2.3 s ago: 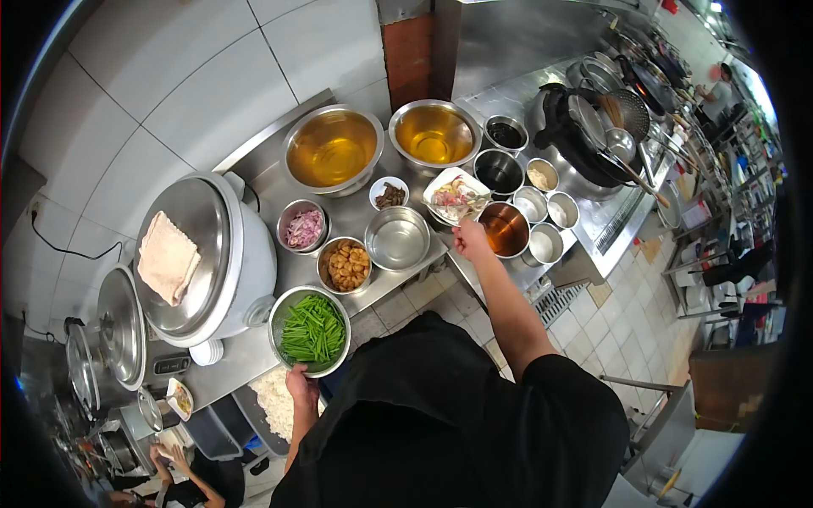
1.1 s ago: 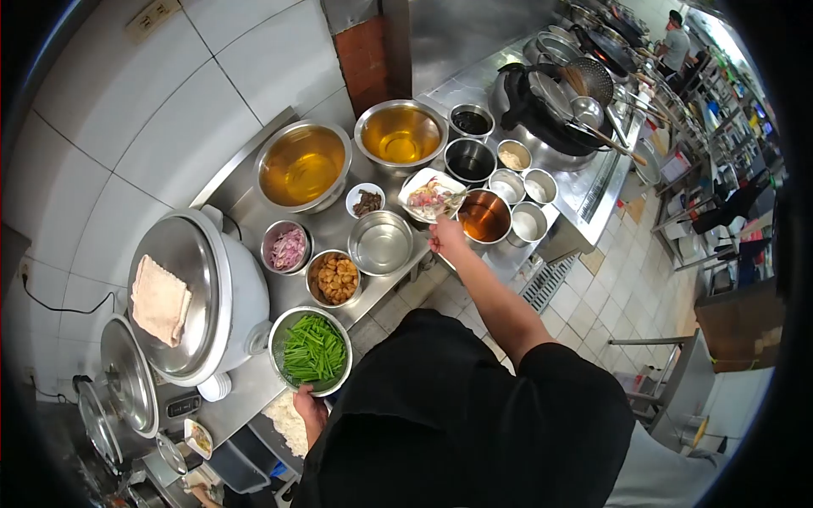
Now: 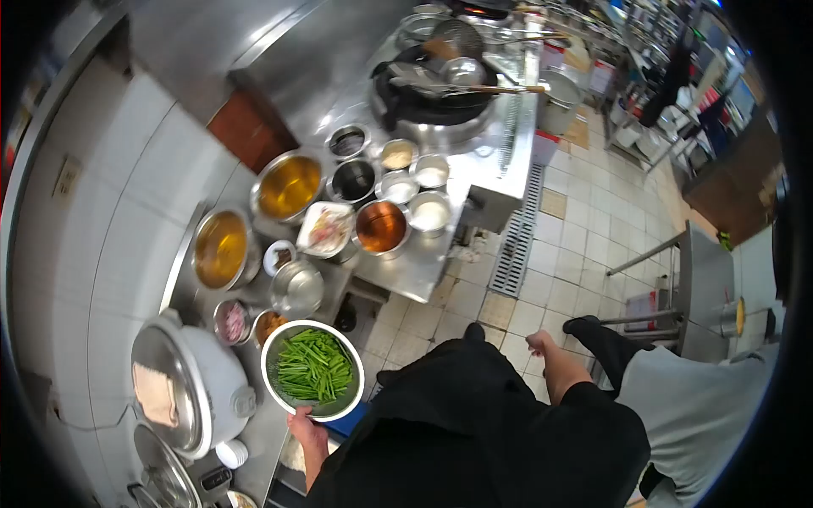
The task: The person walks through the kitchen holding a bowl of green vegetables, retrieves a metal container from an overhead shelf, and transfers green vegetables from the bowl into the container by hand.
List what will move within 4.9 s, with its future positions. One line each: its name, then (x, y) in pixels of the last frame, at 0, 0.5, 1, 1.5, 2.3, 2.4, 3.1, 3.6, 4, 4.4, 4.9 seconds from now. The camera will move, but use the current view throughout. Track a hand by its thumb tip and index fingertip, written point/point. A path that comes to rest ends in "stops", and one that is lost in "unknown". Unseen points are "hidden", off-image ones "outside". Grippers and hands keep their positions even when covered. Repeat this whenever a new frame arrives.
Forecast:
steel bowl of green vegetables: (313, 370) (516, 226) (601, 150) (660, 133) (678, 129) (685, 126) (714, 120) (696, 93) (699, 86) (690, 72) (673, 52)
left hand: (309, 410)/(301, 398) (471, 263)/(467, 253) (569, 161)/(569, 158) (639, 126)/(640, 124) (665, 125)/(664, 124) (672, 122)/(673, 122) (706, 118)/(705, 117) (693, 99)/(691, 98) (694, 89)/(693, 88) (686, 76)/(685, 75) (671, 56)/(670, 56)
right hand: (529, 342)/(529, 348) (579, 281)/(578, 286) (627, 242)/(624, 249) (662, 221)/(658, 225) (705, 173)/(703, 177) (694, 189)/(693, 194) (707, 217)/(706, 220) (722, 145)/(721, 147) (710, 117)/(709, 118) (696, 79)/(695, 81) (688, 88)/(689, 91)

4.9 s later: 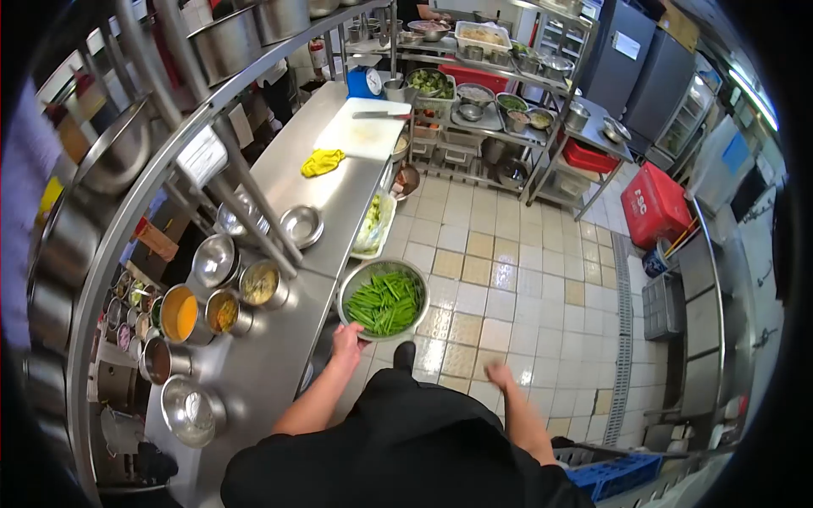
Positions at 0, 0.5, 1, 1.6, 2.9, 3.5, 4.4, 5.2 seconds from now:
steel bowl of green vegetables: (382, 300) (350, 181) (349, 176) (349, 176) hidden hidden hidden hidden
left hand: (360, 327)/(358, 321) (341, 203)/(334, 206) (421, 228)/(422, 235) (550, 205)/(545, 207) (647, 163)/(645, 166) (635, 122)/(635, 123) (583, 78)/(583, 79) (556, 94)/(556, 96)
right hand: (485, 367)/(489, 372) (528, 405)/(523, 408) (595, 332)/(592, 335) (626, 274)/(624, 279) (669, 217)/(668, 220) (660, 178)/(660, 180) (626, 108)/(624, 110) (543, 20)/(540, 20)

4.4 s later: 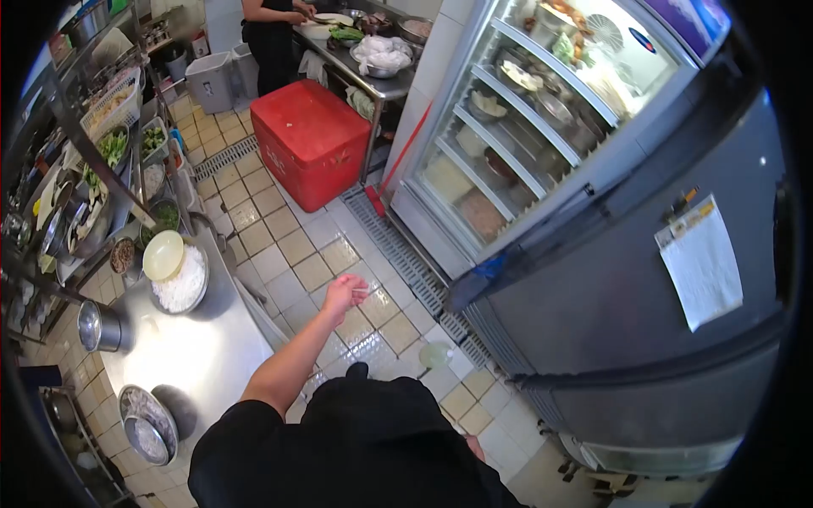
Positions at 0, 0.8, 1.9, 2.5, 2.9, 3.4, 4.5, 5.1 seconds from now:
left hand: (357, 279)/(361, 281) (302, 256)/(304, 259) (293, 180)/(293, 182) (279, 144)/(281, 148) (276, 154)/(276, 159) (295, 151)/(296, 154) (311, 7)/(313, 6) outside
right hand: (454, 439)/(452, 435) (419, 38)/(421, 36) outside outside outside outside outside outside

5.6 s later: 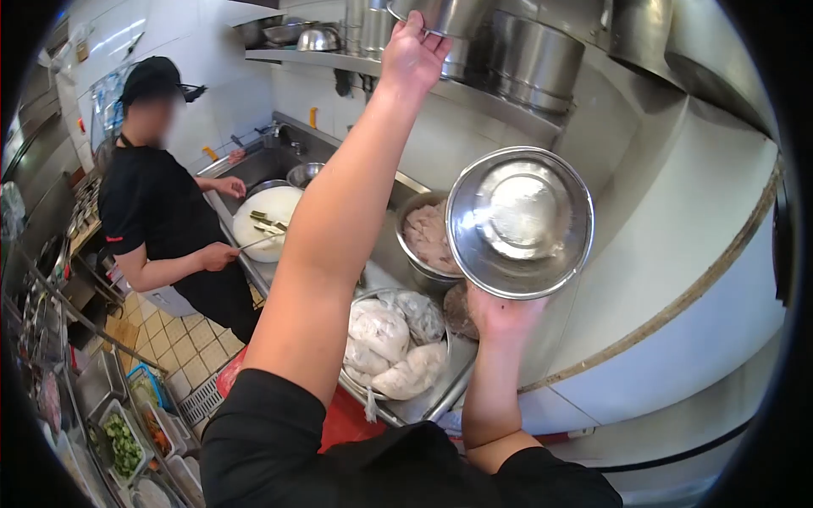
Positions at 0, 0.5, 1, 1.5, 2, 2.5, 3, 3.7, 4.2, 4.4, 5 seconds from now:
round steel container: (440, 13) (463, 51) (431, 33) hidden hidden hidden hidden hidden hidden hidden hidden
round steel container: (518, 222) (472, 278) (374, 357) (248, 497) outside outside hidden hidden hidden hidden hidden
left hand: (412, 13)/(421, 14) (429, 50)/(434, 56) (319, 379)/(330, 362) outside outside outside unknown
right hand: (558, 247)/(529, 213) (511, 290)/(477, 274) (413, 341)/(374, 345) (253, 473)/(272, 491) (298, 451)/(310, 465) outside unknown

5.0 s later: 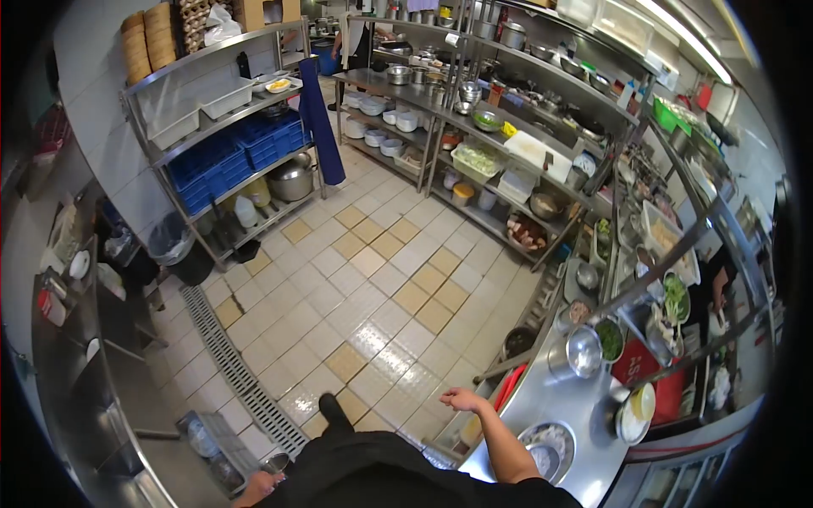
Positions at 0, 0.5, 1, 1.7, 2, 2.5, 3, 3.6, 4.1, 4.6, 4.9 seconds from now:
round steel container: (274, 467) (295, 273) (352, 222) (483, 140) (521, 132) stops
left hand: (283, 479)/(277, 479) (301, 282)/(289, 285) (357, 228)/(344, 228) (474, 142)/(472, 139) (487, 125)/(483, 126) (479, 126)/(478, 129) (483, 125)/(483, 126) (488, 122)/(488, 124) stops
right hand: (439, 399)/(443, 398) (447, 376)/(447, 381) (487, 302)/(491, 306) (491, 149)/(495, 149) (527, 138)/(532, 137) (533, 148)/(541, 150) (507, 115)/(509, 112) (498, 125)/(498, 122) (500, 120)/(501, 117) (498, 125)/(500, 118) (504, 122)/(502, 118)

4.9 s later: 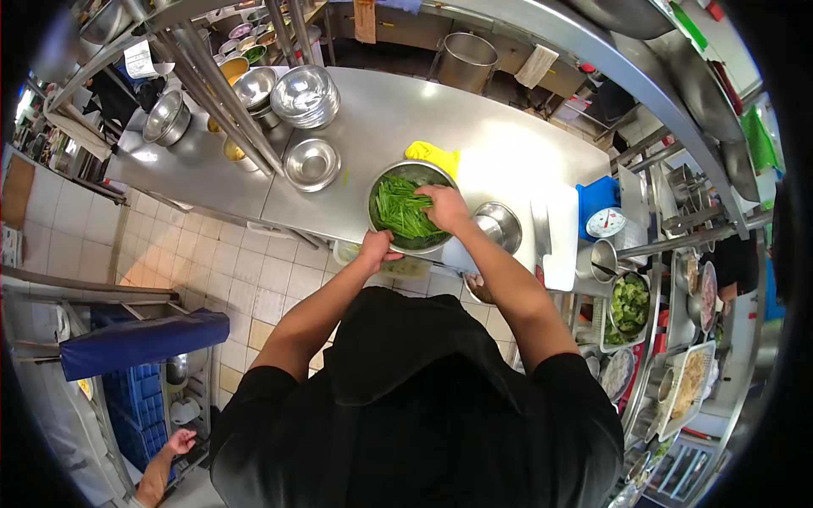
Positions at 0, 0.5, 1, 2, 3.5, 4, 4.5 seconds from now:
steel bowl of green vegetables: (414, 207) (415, 207) (416, 207) (413, 208) (411, 207) (385, 240) (314, 285)
handful of green vegetables: (415, 198) (447, 185) (485, 227) (491, 234) hidden hidden hidden
handful of green vegetables: hidden hidden hidden (402, 203) (494, 228) stops
left hand: (393, 235)/(395, 229) (394, 235)/(394, 228) (393, 234)/(394, 233) (391, 236)/(393, 234) (391, 239)/(394, 239) (371, 279)/(369, 273) (310, 321)/(309, 313)
right hand: (430, 208)/(420, 193) (446, 195)/(448, 179) (491, 243)/(492, 220) (412, 209)/(405, 195) (507, 225)/(503, 211) (522, 248)/(528, 236) (394, 215)/(398, 213)

